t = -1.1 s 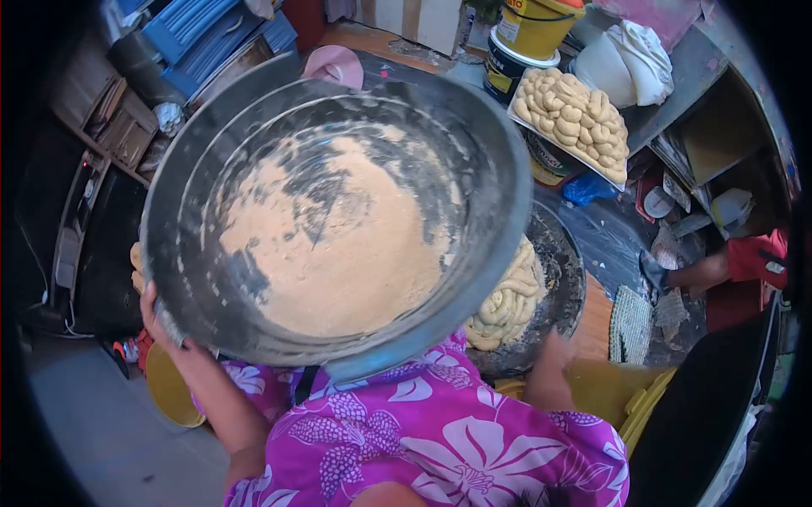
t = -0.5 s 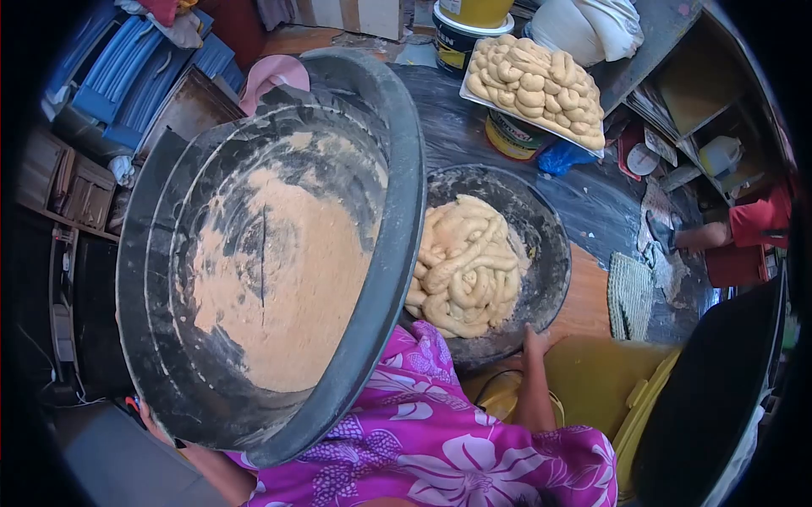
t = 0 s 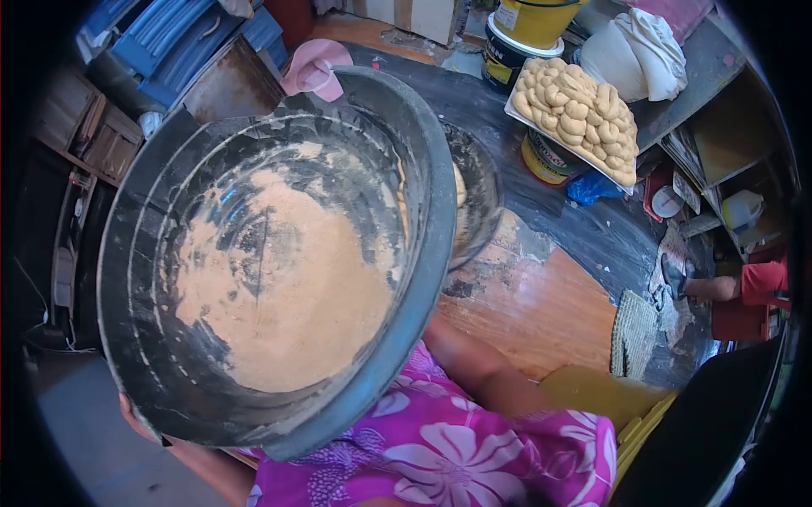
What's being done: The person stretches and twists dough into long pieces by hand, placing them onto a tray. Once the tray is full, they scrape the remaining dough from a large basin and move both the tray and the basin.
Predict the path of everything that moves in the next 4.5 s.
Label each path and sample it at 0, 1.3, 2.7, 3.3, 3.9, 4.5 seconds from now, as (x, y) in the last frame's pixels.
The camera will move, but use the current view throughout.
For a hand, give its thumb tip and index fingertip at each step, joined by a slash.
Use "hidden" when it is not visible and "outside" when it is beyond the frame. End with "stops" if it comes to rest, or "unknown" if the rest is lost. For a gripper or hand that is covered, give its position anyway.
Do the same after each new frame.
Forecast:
large gray basin with floury crumbs: (277, 264) (552, 289) hidden hidden hidden hidden
black basin of dough ropes: (467, 196) (350, 188) stops
left hand: (125, 393)/(130, 364) (413, 325)/(408, 310) (298, 310)/(301, 313) (263, 273)/(262, 274) (156, 384)/(158, 381) (158, 370)/(167, 363)
right hand: (388, 272)/(376, 274) (583, 319)/(602, 314) (342, 306)/(339, 286) (272, 297)/(275, 284) (204, 254)/(216, 257) (165, 243)/(180, 242)

